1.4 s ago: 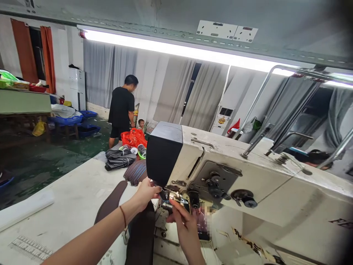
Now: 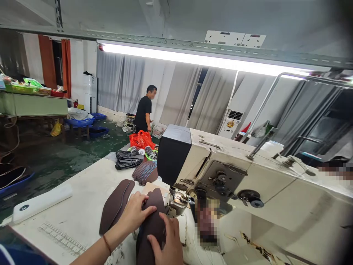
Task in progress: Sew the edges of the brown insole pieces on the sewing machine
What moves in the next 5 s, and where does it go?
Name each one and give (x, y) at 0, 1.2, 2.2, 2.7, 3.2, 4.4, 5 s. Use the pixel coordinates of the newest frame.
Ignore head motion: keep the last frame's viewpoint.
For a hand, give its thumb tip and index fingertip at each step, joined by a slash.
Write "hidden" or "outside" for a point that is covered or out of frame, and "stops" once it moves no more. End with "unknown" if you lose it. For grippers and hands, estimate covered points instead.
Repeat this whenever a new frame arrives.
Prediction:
brown insole piece: (151, 228) (158, 224) (158, 219) (157, 218) (158, 215) (169, 193) (153, 184)
left hand: (154, 205)/(151, 199) (168, 208)/(168, 195) (165, 208)/(170, 196) (165, 220)/(168, 199) (169, 207)/(168, 192) (170, 207)/(170, 192) (172, 196)/(164, 194)
right hand: (157, 235)/(160, 215) (181, 215)/(178, 203) (181, 210)/(177, 201) (181, 209)/(175, 201) stops

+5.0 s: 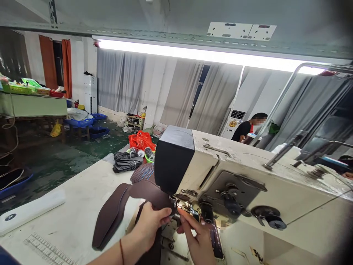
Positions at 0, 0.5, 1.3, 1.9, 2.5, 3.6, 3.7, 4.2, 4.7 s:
brown insole piece: (150, 195) (150, 210) (164, 240) (161, 214) (165, 201) (141, 166) (121, 198) (107, 215) (107, 215)
left hand: (173, 205)/(163, 202) (166, 204)/(165, 199) (169, 232)/(168, 211) (167, 215)/(167, 197) (172, 202)/(167, 191) (141, 184)/(141, 173) (122, 200)/(125, 190) (152, 221)/(146, 213) (161, 219)/(160, 205)
right hand: (182, 217)/(178, 208) (181, 217)/(176, 207) (182, 216)/(176, 208) (183, 217)/(177, 208) (182, 217)/(176, 208) (152, 242)/(161, 223) (153, 242)/(162, 223) (157, 244)/(161, 221) (181, 232)/(180, 217)

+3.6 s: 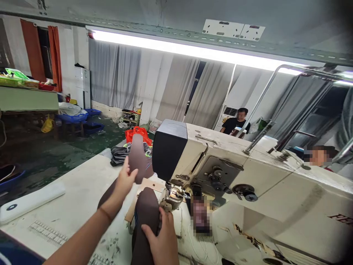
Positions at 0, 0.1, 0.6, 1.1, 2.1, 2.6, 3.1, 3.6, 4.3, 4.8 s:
brown insole piece: (139, 158) (120, 188) (107, 203) stops
brown insole piece: (146, 227) (145, 227) (145, 225) (149, 222) (154, 210) (155, 206) (155, 205) (156, 202) (165, 194) (164, 184)
left hand: (139, 175)/(138, 166) (121, 190)/(124, 181) (149, 207)/(143, 201) (158, 202)/(156, 193) (162, 206)/(161, 195) (159, 218)/(162, 194) (158, 215)/(160, 193) (163, 205)/(161, 188) (165, 207)/(166, 189) (165, 194)/(160, 187)
right hand: (149, 225)/(158, 209) (150, 225)/(158, 209) (153, 226)/(157, 207) (175, 214)/(175, 202) (178, 205)/(173, 196) (177, 205)/(173, 197) (177, 204)/(173, 197) stops

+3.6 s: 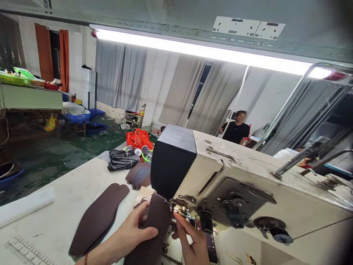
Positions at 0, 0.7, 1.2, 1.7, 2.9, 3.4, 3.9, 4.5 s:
brown insole piece: (153, 230) (163, 219) (163, 204) (142, 212) (162, 223) (162, 229) (160, 228) (160, 214)
left hand: (161, 230)/(160, 203) (164, 231)/(166, 205) (165, 212)/(159, 202) (166, 211)/(161, 213) (167, 235)/(168, 216) (169, 248)/(167, 220) (163, 244)/(165, 215) (167, 216)/(165, 199)

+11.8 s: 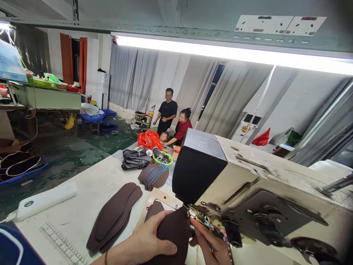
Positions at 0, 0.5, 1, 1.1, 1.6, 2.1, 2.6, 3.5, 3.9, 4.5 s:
brown insole piece: (173, 237) (170, 231) (177, 228) (178, 227) (181, 216) (168, 198) (158, 219) (178, 235) (174, 236) (176, 220)
left hand: (176, 252)/(179, 217) (180, 226)/(180, 205) (183, 223)/(179, 207) (182, 226)/(178, 208) (178, 228)/(179, 201) (183, 213)/(174, 205) (182, 210)/(180, 207) (182, 246)/(181, 221) (182, 247)/(183, 214) (182, 216)/(180, 195)

